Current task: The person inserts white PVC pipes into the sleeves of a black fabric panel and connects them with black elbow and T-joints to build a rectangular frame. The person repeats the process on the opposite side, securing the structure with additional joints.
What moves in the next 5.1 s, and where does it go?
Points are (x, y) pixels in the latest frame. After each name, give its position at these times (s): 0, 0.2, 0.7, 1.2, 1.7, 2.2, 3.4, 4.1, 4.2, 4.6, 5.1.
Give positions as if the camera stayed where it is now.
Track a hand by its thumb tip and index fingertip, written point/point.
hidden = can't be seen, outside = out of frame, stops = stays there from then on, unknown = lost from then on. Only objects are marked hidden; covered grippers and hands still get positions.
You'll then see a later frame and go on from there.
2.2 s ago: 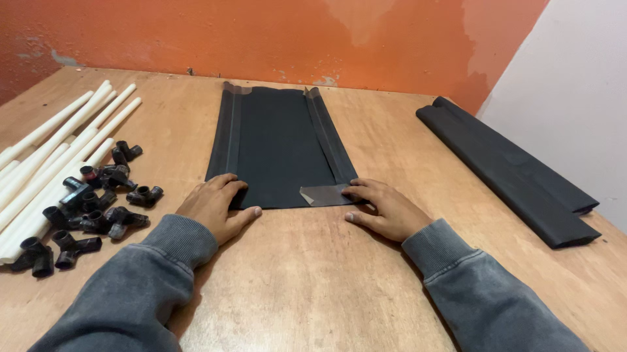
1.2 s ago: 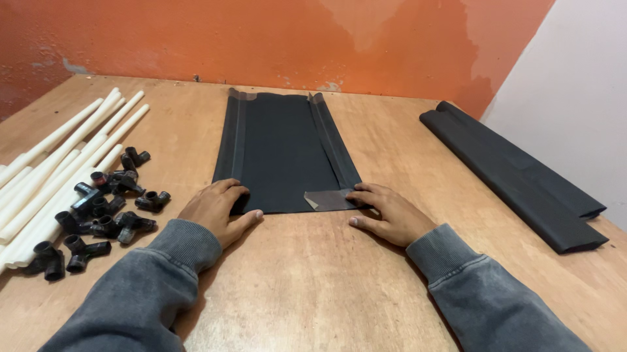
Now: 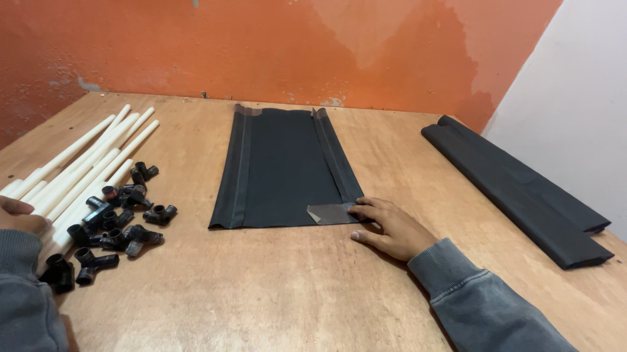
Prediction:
white PVC pipe: (78, 168) (71, 151) (279, 179) (433, 247) (455, 255) (529, 239) (497, 280) (435, 301) (412, 299) (411, 297) (405, 290)
left hand: (47, 215)/(35, 209) (53, 195)/(46, 188) (261, 204)/(274, 204) (397, 290)/(396, 282) (402, 306)/(393, 294) (361, 246)/(359, 225) (361, 242)/(354, 212) stops
right hand: (353, 234)/(353, 212) (353, 234)/(351, 210) (367, 200)/(367, 181) (465, 165)/(457, 160) (440, 176)/(434, 152) (459, 228)/(414, 220) (420, 244)/(384, 216) (367, 215)/(380, 215) (366, 226)/(375, 221) (382, 242)/(386, 231) (376, 243)/(378, 218)

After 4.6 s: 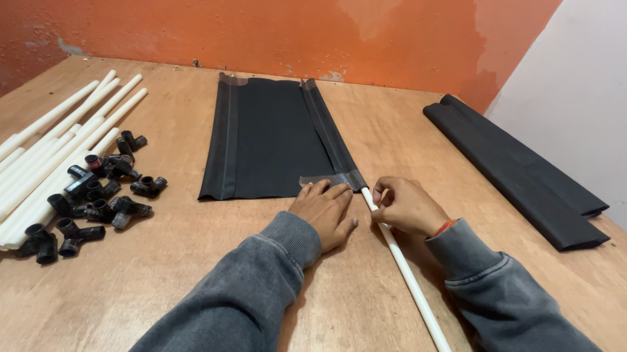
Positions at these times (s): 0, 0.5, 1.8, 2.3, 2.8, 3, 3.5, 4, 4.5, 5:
white PVC pipe: (405, 271) (399, 264) (384, 253) (365, 215) (357, 187) (358, 187) (348, 166) (341, 150) (336, 138) (335, 136)
right hand: (377, 217)/(381, 206) (371, 218)/(375, 193) (359, 219)/(361, 194) (359, 203)/(358, 182) (357, 200)/(361, 179) (365, 217)/(363, 187) (363, 209)/(368, 185) (363, 195)/(373, 169) (365, 195)/(371, 173) (363, 201)/(366, 190)

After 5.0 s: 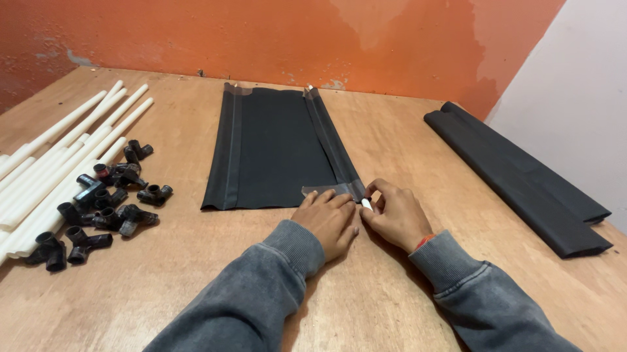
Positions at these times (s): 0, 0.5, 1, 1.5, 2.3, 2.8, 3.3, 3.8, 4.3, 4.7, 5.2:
black fabric panel with taped sleeves: (276, 145) (283, 147) (303, 142) (321, 140) (323, 137) (324, 136) (329, 140) stops
white PVC pipe: (337, 146) (341, 147) (357, 144) (368, 144) (371, 141) (376, 140) (386, 149) stops
white PVC pipe: (53, 132) (53, 132) (53, 132) (53, 132) (25, 146) (144, 153) (356, 246) (414, 253) (360, 264) (353, 265) (352, 266)
left hand: (357, 226)/(352, 200) (398, 301)/(399, 297) (324, 307)/(328, 302) (59, 176)/(51, 158) (11, 186)/(8, 182) (135, 153)/(140, 136) (346, 291)/(344, 241) (271, 195)/(266, 182) (252, 183)/(245, 172) (259, 172)/(257, 169) (263, 177)/(261, 176)
right hand: (366, 209)/(368, 199) (368, 204)/(370, 188) (373, 198)/(378, 182) (390, 199)/(389, 184) (391, 198)/(390, 184) (381, 193)/(399, 177) (411, 157)/(414, 148) (365, 179)/(346, 162) (316, 221)/(289, 203) (311, 221)/(291, 198) (308, 218)/(290, 192)

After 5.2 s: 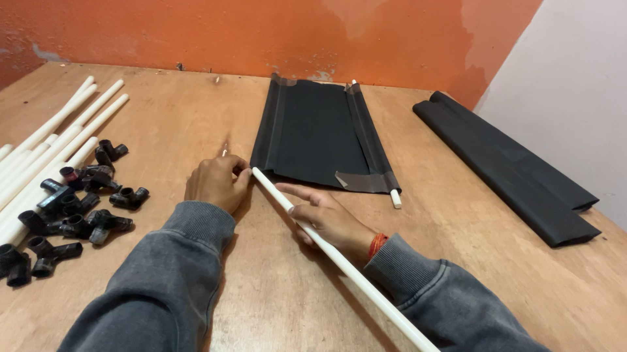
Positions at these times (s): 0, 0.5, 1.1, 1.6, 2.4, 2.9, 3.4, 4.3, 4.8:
white PVC pipe: (340, 260) (339, 263) (320, 265) (325, 260) (309, 256) (306, 258) (311, 265) (294, 276) (276, 273)
left hand: (247, 172)/(246, 170) (247, 169)/(245, 170) (249, 174)/(241, 175) (242, 174)/(233, 171) (242, 170)/(241, 165) (248, 175)/(245, 175) (251, 178)/(240, 176) (253, 185)/(255, 177) (249, 186)/(252, 179)
right hand: (294, 213)/(276, 186) (287, 213)/(273, 188) (290, 223)/(277, 195) (289, 217)/(272, 189) (283, 219)/(268, 189) (284, 222)/(269, 195) (282, 231)/(264, 206) (278, 252)/(284, 235) (276, 247)/(272, 243)

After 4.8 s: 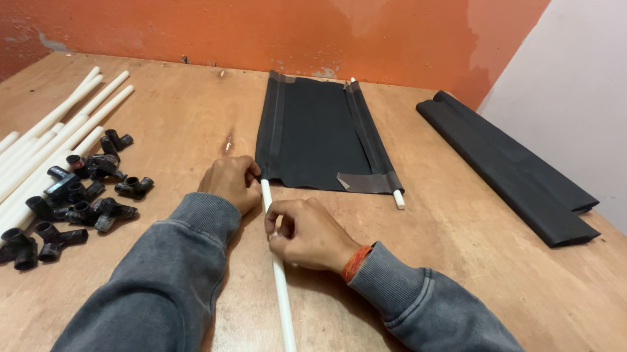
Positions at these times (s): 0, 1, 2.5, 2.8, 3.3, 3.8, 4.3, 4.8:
white PVC pipe: (278, 264) (273, 257) (264, 221) (267, 191) (267, 180) (269, 159) (271, 147) (271, 137)
left hand: (253, 179)/(256, 172) (260, 185)/(260, 177) (258, 185)/(259, 178) (258, 185)/(259, 178) (258, 186)/(259, 178) (258, 186)/(259, 178) (260, 187)/(257, 187) (263, 189)/(259, 187)
right hand: (278, 239)/(274, 235) (259, 241)/(260, 235) (274, 286)/(258, 287) (271, 249)/(259, 244) (254, 331)/(264, 287) (255, 265)/(265, 239) (266, 236)/(274, 210) (272, 219)/(274, 194)

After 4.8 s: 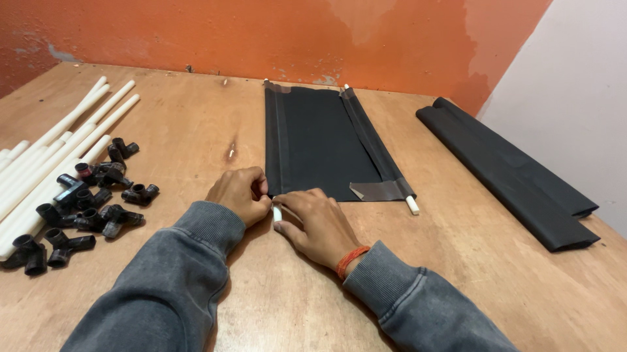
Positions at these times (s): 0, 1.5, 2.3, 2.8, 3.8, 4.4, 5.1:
black fabric panel with taped sleeves: (321, 141) (300, 139) (295, 138) (295, 137) (289, 141) (286, 136) (288, 136)
white PVC pipe: (378, 141) (355, 140) (350, 139) (349, 137) stops
white PVC pipe: (272, 145) (246, 138) (241, 137) (240, 136) (235, 139) (231, 133) (230, 135)
left hand: (265, 196)/(261, 194) (243, 194)/(232, 194) (242, 196)/(230, 200) (238, 192)/(225, 196) (240, 196)/(221, 193) (226, 183)/(209, 188) (234, 180)/(209, 184)
right hand: (274, 225)/(276, 201) (378, 199)/(381, 186) (374, 195)/(374, 179) (373, 195)/(374, 180) (372, 200)/(371, 186) (364, 194)/(365, 182) (368, 196)/(368, 182)

